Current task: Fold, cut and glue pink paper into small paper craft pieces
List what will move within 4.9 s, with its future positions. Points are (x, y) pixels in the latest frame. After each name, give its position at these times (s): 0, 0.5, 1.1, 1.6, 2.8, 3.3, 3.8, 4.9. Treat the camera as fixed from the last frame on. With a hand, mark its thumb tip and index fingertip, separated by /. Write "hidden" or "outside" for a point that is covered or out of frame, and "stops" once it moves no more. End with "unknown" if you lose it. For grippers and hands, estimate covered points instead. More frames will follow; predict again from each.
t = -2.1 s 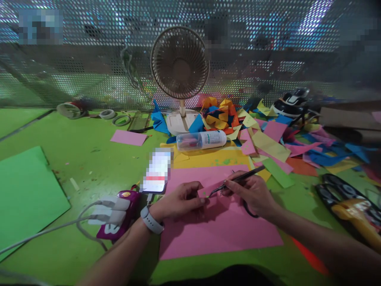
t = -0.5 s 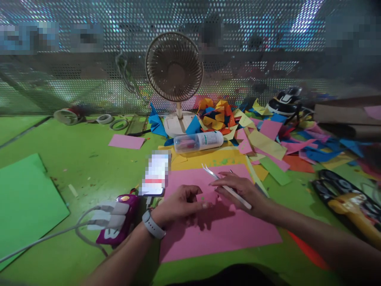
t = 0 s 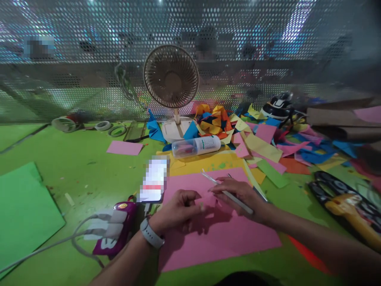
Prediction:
metal tweezers: (229, 194) (233, 181) (239, 172) (245, 190) (239, 197) stops
small folded pink paper card: (209, 202) (213, 191) (212, 200) (209, 200) (207, 186) (207, 189) stops
yellow hot glue gun: (349, 211) (349, 211) (349, 211) (349, 211) hidden hidden (326, 190) (233, 205)
left hand: (209, 209)/(203, 209) (208, 208)/(204, 180) (200, 203)/(201, 194) (195, 200)/(197, 195) (194, 196)/(195, 187) (194, 199)/(195, 189) (197, 200)/(195, 190) (190, 200)/(194, 190)
right hand: (221, 198)/(211, 192) (223, 182)/(215, 175) (232, 176)/(221, 171) (252, 188)/(238, 183) unknown

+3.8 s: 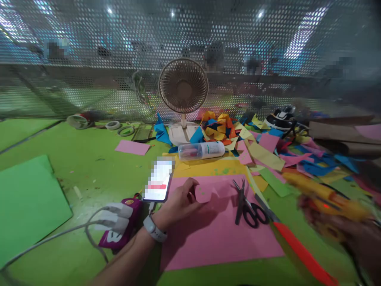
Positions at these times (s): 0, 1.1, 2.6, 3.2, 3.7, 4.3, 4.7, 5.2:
metal tweezers: (240, 203) (240, 203) (240, 203) (240, 203) (240, 203) (246, 192) (234, 184) (238, 194)
small folded pink paper card: (210, 191) (209, 191) (211, 191) (210, 188) (205, 179) (197, 169) (199, 171) (200, 176)
yellow hot glue gun: (327, 199) (239, 208) (238, 212) (316, 205) (329, 213) (349, 223) stops
left hand: (201, 201)/(200, 191) (194, 201)/(199, 192) (200, 198)/(202, 191) (192, 196)/(196, 190) (191, 188)/(192, 182) (191, 181)/(189, 175) (194, 181)/(191, 177) (191, 184)/(190, 179)
right hand: (305, 209)/(291, 206) (232, 223)/(229, 212) (232, 224)/(235, 217) (315, 217)/(319, 206) unknown

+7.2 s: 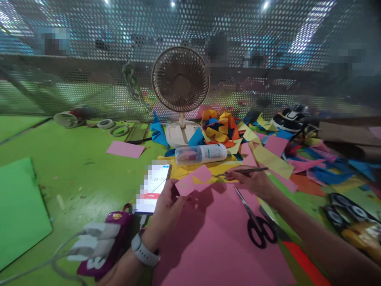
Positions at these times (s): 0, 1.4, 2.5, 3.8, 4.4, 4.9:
metal tweezers: (243, 172) (242, 201) (240, 201) (240, 197) (242, 196) (239, 204)
small folded pink paper card: (193, 180) (206, 197) (206, 195) (207, 194) (207, 194) (213, 212)
left hand: (188, 192)/(185, 188) (200, 207)/(200, 200) (201, 206)/(197, 196) (203, 207)/(198, 196) (202, 208)/(198, 198) (207, 221)/(204, 203)
right hand: (231, 173)/(228, 173) (225, 207)/(218, 201) (224, 206)/(218, 203) (226, 204)/(220, 199) (230, 200)/(223, 194) (221, 203)/(215, 190)

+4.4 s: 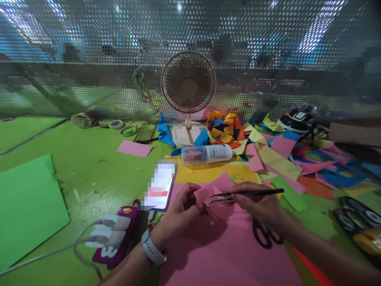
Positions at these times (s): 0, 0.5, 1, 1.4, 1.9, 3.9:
metal tweezers: (247, 194) (248, 206) (250, 212) (258, 211) (267, 219) (247, 245)
small folded pink paper card: (213, 191) (218, 209) (216, 206) (218, 205) (209, 204) (196, 193)
yellow hot glue gun: (371, 243) (371, 243) (371, 243) (371, 243) (371, 243) (300, 207)
left hand: (208, 204)/(203, 194) (212, 216)/(210, 200) (216, 214)/(208, 182) (222, 220)/(218, 201) (219, 211)/(217, 208) (207, 200)/(208, 200)
right hand: (235, 197)/(229, 191) (226, 200)/(220, 188) (225, 203)/(220, 191) (229, 196)/(224, 185) (240, 203)/(230, 190) (277, 219)/(275, 218)

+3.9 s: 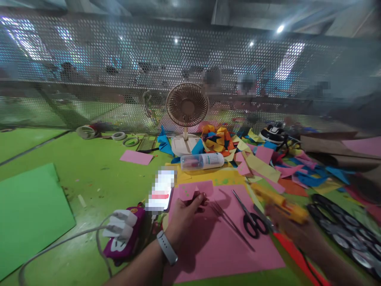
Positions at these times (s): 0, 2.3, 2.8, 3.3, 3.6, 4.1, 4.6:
yellow hot glue gun: (283, 206) hidden hidden (283, 197) (334, 222) (341, 234) (341, 234)

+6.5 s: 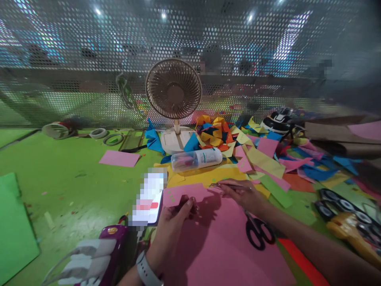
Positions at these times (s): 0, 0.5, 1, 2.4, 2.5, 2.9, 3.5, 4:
metal tweezers: (231, 187) (239, 191) (232, 217) (230, 203) (230, 203) (237, 191) stops
small folded pink paper card: (183, 195) (182, 194) (186, 199) (187, 200) (187, 200) (189, 201) (193, 203) (194, 204)
left hand: (195, 201)/(194, 203) (194, 199)/(191, 201) (197, 204)/(190, 205) (198, 204)/(191, 204) (198, 203)/(192, 204) (201, 206)/(202, 206) (205, 210)/(204, 209) (206, 211)/(205, 209)
right hand: (222, 188)/(217, 186) (227, 191)/(221, 191) (222, 216)/(212, 213) (223, 203)/(218, 203) (223, 203)/(219, 203) (230, 187)/(227, 189) (230, 185)/(224, 186) (229, 186)/(226, 189)

